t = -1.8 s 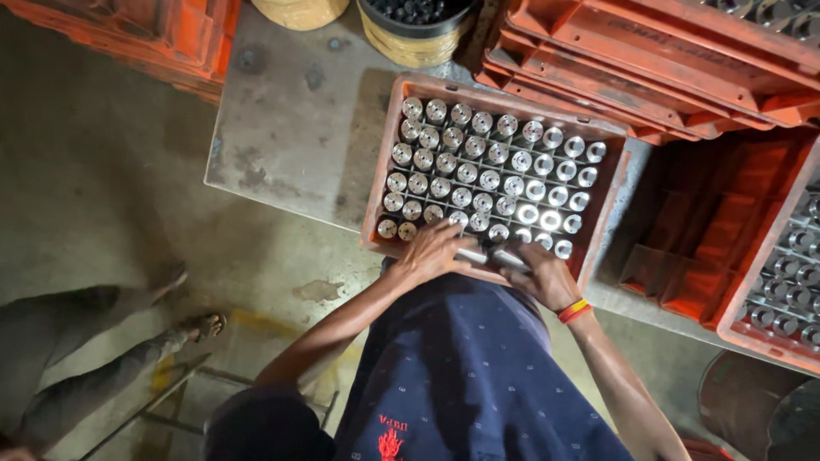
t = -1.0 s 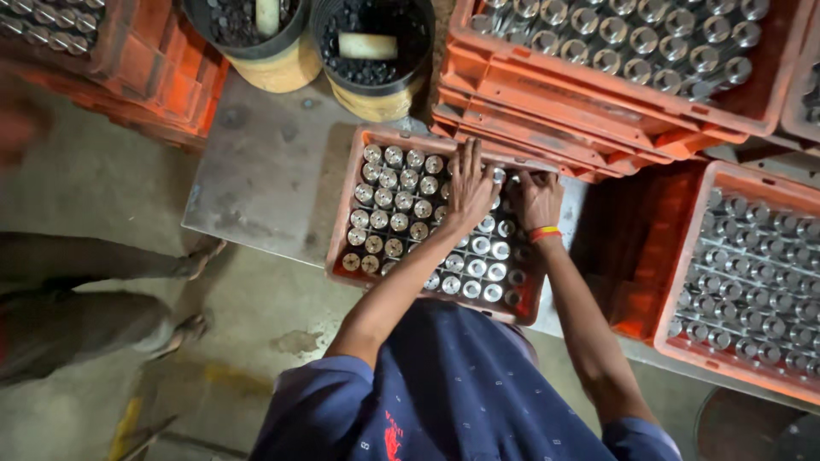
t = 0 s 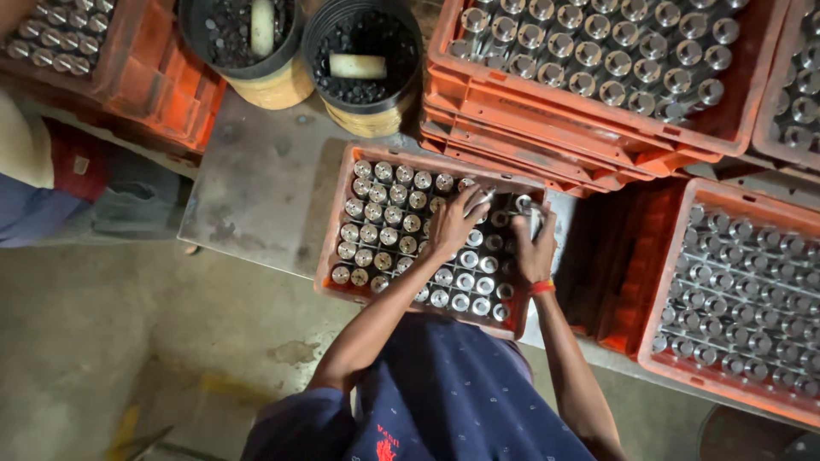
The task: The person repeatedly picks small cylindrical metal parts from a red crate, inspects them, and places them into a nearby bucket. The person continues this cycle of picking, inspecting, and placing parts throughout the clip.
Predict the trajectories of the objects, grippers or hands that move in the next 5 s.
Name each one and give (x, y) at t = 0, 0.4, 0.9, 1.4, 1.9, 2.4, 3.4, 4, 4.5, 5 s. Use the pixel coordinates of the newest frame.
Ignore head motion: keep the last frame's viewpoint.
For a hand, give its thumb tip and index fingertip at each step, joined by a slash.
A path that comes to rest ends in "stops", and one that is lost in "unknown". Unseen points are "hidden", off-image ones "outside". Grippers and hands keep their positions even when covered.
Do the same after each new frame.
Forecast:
shiny steel cylinder: (533, 220) (506, 201) stops
shiny steel cylinder: hidden (500, 222) (521, 234) (502, 220) stops
shiny steel cylinder: (493, 242) (493, 242) (493, 242) (493, 242) (495, 245) (512, 260) (497, 243) stops
shiny steel cylinder: (488, 264) (488, 264) (488, 264) (488, 264) hidden hidden (520, 285) (494, 267) stops
shiny steel cylinder: (486, 286) (486, 286) (486, 286) (486, 286) (486, 286) (486, 286) hidden (491, 288) (523, 305) (491, 288)
left hand: (488, 203)/(479, 185) (475, 223)/(471, 208) (482, 210)/(473, 197) (468, 235)/(482, 217) (487, 242)/(474, 229) (482, 259)/(481, 236) (482, 268)/(477, 250) (474, 288)/(464, 275) (474, 280)/(474, 274) (461, 308)/(480, 296)
right hand: (519, 217)/(528, 207) (504, 229)/(514, 218) (548, 224)/(550, 214) (510, 244)/(516, 229) (496, 248)/(501, 242) (504, 262)/(516, 249) (518, 275)/(521, 262) (489, 295)/(490, 281) (521, 283)/(523, 276) (493, 319)/(494, 309)

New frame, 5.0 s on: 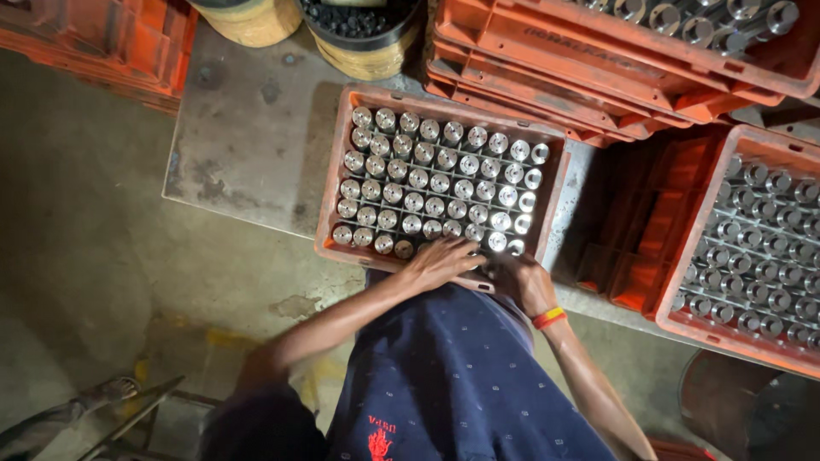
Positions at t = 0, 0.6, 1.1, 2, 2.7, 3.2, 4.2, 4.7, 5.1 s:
shiny steel cylinder: (493, 265) (554, 258) (501, 266) (490, 266) stops
shiny steel cylinder: hidden (509, 272) (518, 276) (534, 282) (517, 272) stops
shiny steel cylinder: (527, 201) (527, 201) (527, 201) (527, 201) (527, 201) (518, 197) (515, 182) (515, 197) (515, 197)
shiny steel cylinder: (523, 224) (523, 224) (523, 224) hidden hidden hidden (528, 247) (549, 217) hidden
left hand: (465, 262)/(485, 250) (496, 237)/(492, 233) (471, 260)/(484, 253) (525, 237)/(524, 226) (513, 238)/(519, 230) (522, 205)/(509, 193) (518, 177)/(513, 181) (481, 179)/(486, 167) (383, 191)/(385, 180)
right hand: (498, 273)/(500, 264) (563, 251)/(554, 245) (511, 280)/(505, 267) (549, 279)/(556, 257) (519, 277)/(521, 259) (523, 229)/(526, 207) (513, 238)/(523, 227) (530, 217)/(538, 202) (526, 184)/(542, 171)

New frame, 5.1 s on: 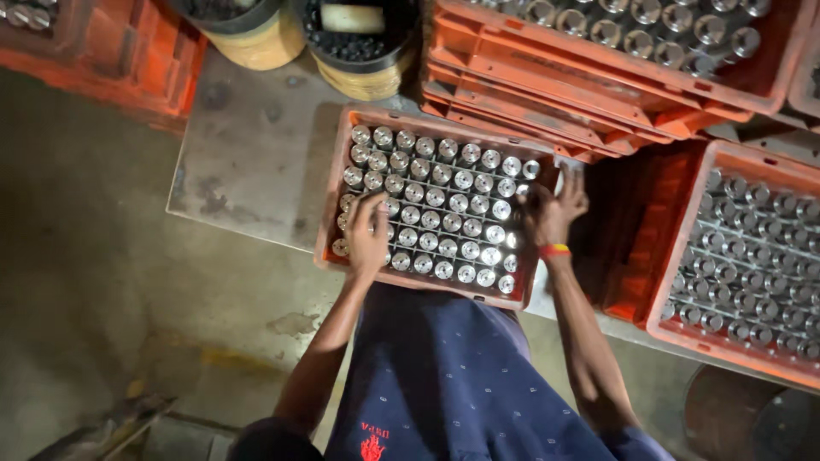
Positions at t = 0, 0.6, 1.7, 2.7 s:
shiny steel cylinder: (525, 193) (540, 204) (594, 194) hidden
left hand: (381, 206)/(383, 196) (332, 222)/(332, 214) (300, 241)/(298, 231) (322, 251)/(321, 242)
right hand: (520, 200)/(534, 188) (534, 214)/(553, 198) (622, 187)/(605, 171) (460, 202)/(487, 165)

